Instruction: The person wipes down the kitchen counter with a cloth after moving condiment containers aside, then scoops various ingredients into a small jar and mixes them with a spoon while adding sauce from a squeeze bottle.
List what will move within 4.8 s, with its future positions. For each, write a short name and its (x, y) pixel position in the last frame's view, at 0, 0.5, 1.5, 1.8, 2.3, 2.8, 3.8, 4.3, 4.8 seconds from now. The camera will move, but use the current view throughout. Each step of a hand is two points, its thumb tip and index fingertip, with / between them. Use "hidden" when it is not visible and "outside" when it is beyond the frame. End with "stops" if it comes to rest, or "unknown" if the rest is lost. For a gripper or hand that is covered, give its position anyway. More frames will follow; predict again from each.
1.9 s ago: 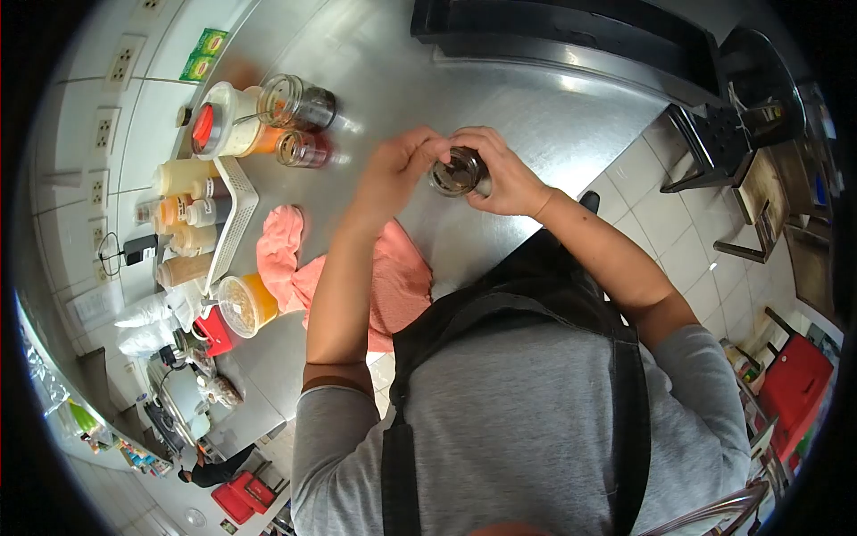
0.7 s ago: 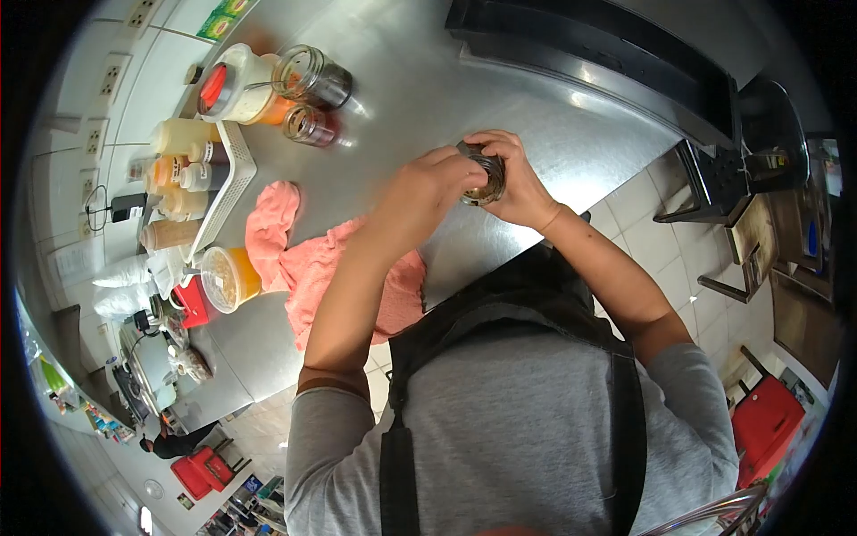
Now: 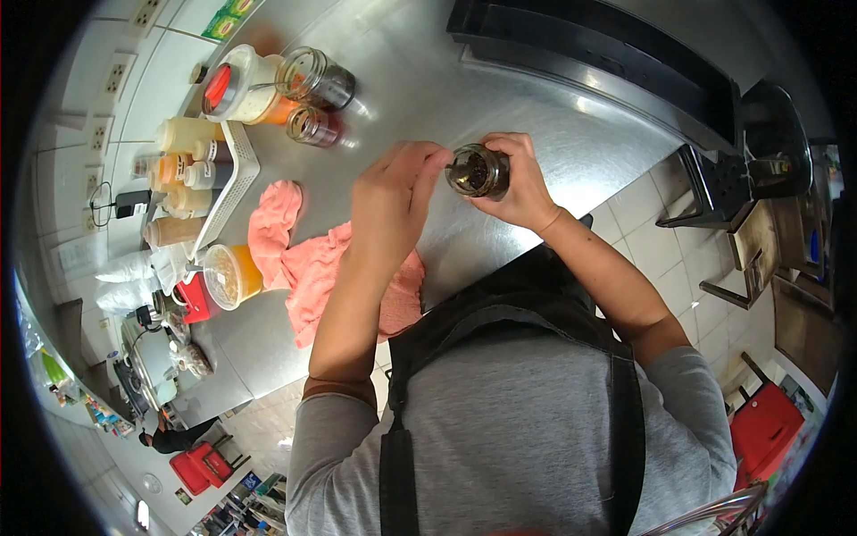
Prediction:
small glass jar: (478, 173) (467, 184) (478, 167) (480, 164) (480, 175) (480, 173) (478, 179) (480, 176) (474, 191)
small metal spoon: (455, 167) (452, 171) (479, 180) (483, 169) (478, 185) (476, 174) (464, 183) (480, 191) (467, 203)
left hand: (433, 150)/(439, 149) (441, 138)/(444, 155) (462, 181)/(468, 170) (467, 184)/(480, 168) (464, 190)/(476, 173) (460, 200)/(480, 188) (460, 202)/(464, 186) (467, 219)/(476, 204) (459, 209)/(461, 200)
right hand: (471, 190)/(487, 140) (471, 197)/(474, 152) (471, 187)/(483, 135) (469, 191)/(485, 134) (468, 196)/(477, 139) (471, 193)/(477, 142) (465, 197)/(477, 149) (467, 196)/(486, 150) (469, 204)/(471, 162)

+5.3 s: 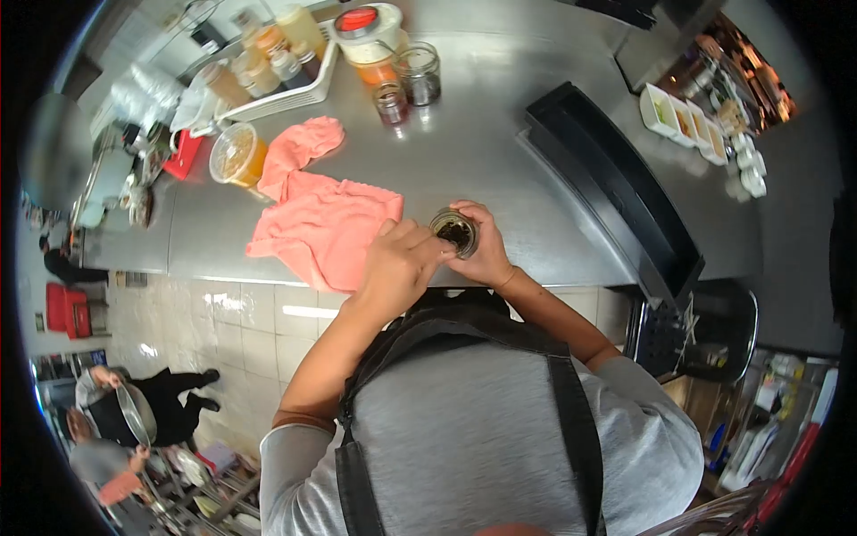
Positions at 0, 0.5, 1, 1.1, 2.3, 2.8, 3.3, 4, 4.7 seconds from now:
small glass jar: (455, 233) (358, 304) (259, 376) (259, 385) outside outside outside outside outside
small metal spoon: (453, 244) (335, 337) (241, 395) (240, 412) hidden outside outside outside outside
left hand: (447, 251)/(446, 242) (334, 348)/(324, 336) (255, 408)/(242, 403) (253, 423)/(240, 418) outside outside outside outside outside
right hand: (439, 250)/(459, 208) (356, 323)/(343, 276) (269, 391)/(237, 358) (268, 398)/(238, 368) outside outside outside outside outside

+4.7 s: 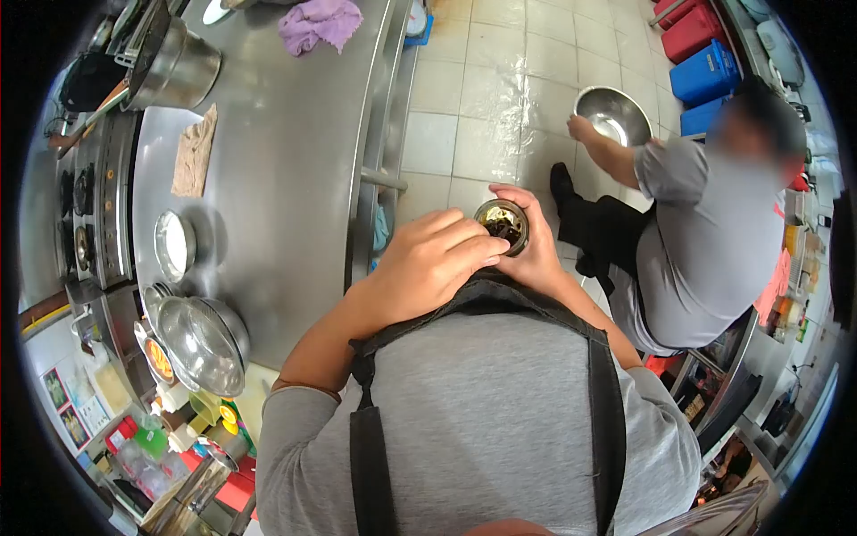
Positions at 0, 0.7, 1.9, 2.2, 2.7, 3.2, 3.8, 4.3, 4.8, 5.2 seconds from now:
small glass jar: (502, 226) (589, 66) outside outside outside hidden hidden hidden hidden outside
small metal spoon: (503, 234) (600, 31) outside outside hidden hidden hidden hidden hidden hidden
left hand: (489, 257)/(501, 242) (589, 41)/(601, 31) outside outside unknown
right hand: (478, 245)/(498, 189) (568, 77)/(590, 42) outside outside unknown

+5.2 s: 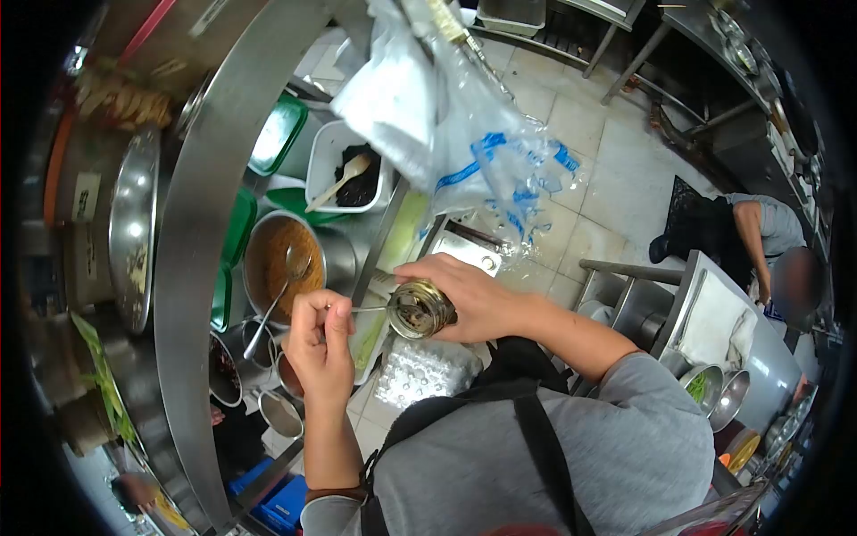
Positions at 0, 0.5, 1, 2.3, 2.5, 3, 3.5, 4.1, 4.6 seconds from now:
small glass jar: (420, 310) (477, 311) (486, 308) (437, 250) (445, 244) (421, 213) (403, 215) (410, 213) (409, 222)
small metal spoon: (376, 308) (477, 300) (502, 292) (445, 226) (452, 221) (421, 185) (401, 185) (400, 184) (401, 195)
cream plastic spoon: (345, 176) (345, 176) (343, 171) (363, 176) (363, 182) (356, 187) (333, 183) (331, 178) (353, 205)
left hand: (344, 300)/(340, 305) (323, 222)/(306, 191) (303, 192)/(313, 184) (351, 173)/(352, 176) (346, 172)/(349, 176) (334, 185)/(335, 185) (306, 180)/(312, 181) (309, 176)/(314, 173) (332, 204)/(338, 206)
right hand: (430, 334)/(397, 268) (470, 347)/(459, 267) (476, 342)/(467, 268) (430, 286)/(424, 218) (437, 278)/(431, 213) (406, 247)/(422, 179) (389, 247)/(411, 176) (396, 243)/(416, 175) (395, 251)/(413, 181)

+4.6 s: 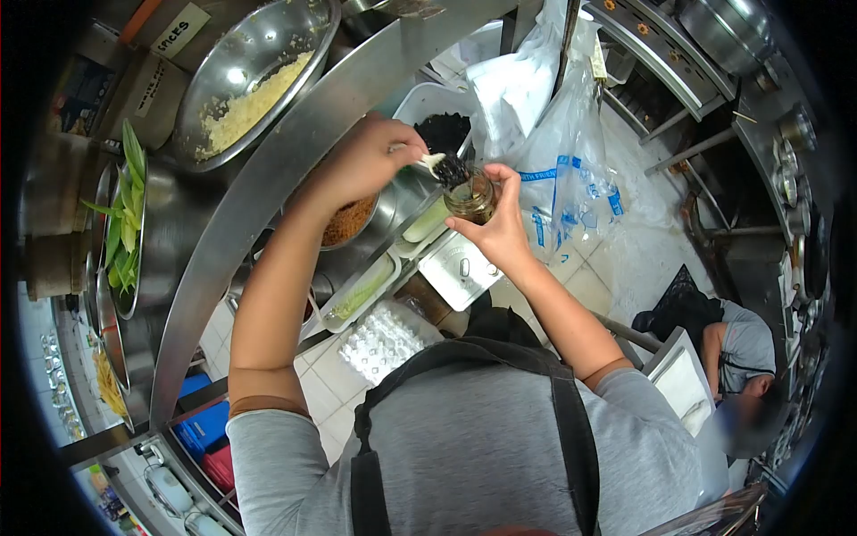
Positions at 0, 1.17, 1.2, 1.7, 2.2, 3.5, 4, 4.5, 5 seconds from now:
small glass jar: (470, 197) (461, 221) (461, 219) (464, 211) (483, 202) (476, 192) (465, 197) (468, 194) (471, 191)
small metal spoon: (473, 172) (464, 195) (464, 193) (460, 187) (482, 177) (486, 164) (474, 170) (477, 169) (481, 168)
cream plastic spoon: (431, 161) hidden hidden (432, 148) (423, 147) (458, 159) (442, 157) (431, 156) (414, 144)
left hand: (421, 150)/(421, 155) (410, 121)/(409, 121) (412, 115)/(412, 117) (425, 143)/(422, 146) (417, 139)/(413, 141) (434, 153)/(434, 146) (426, 120)/(426, 119) (428, 146)/(425, 149) (400, 129)/(402, 132)
right hand: (446, 217)/(488, 165) (437, 243)/(470, 182) (439, 240)/(471, 179) (456, 240)/(465, 173) (468, 230)/(484, 165) (451, 211)/(484, 152) (444, 221)/(472, 159) unknown

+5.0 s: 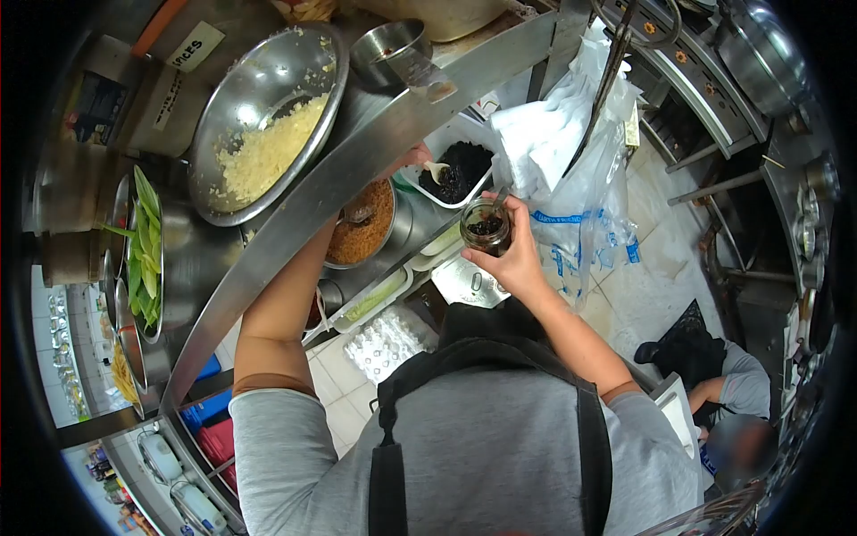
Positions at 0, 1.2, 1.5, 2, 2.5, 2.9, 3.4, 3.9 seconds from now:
small metal spoon: (498, 204) (498, 204) (487, 213) (481, 204) (487, 207) (499, 203) (495, 198) (502, 212)
cream plastic spoon: (435, 169) (444, 161) (447, 166) (451, 172) (443, 181) (424, 161) (446, 187) hidden
left hand: (422, 152)/(424, 154) (434, 154)/(434, 157) (441, 156)/(433, 155) (438, 161)/(440, 165) (437, 170)/(436, 170) (409, 148)/(408, 148) (438, 171)/(437, 172) (470, 238)/(477, 235)

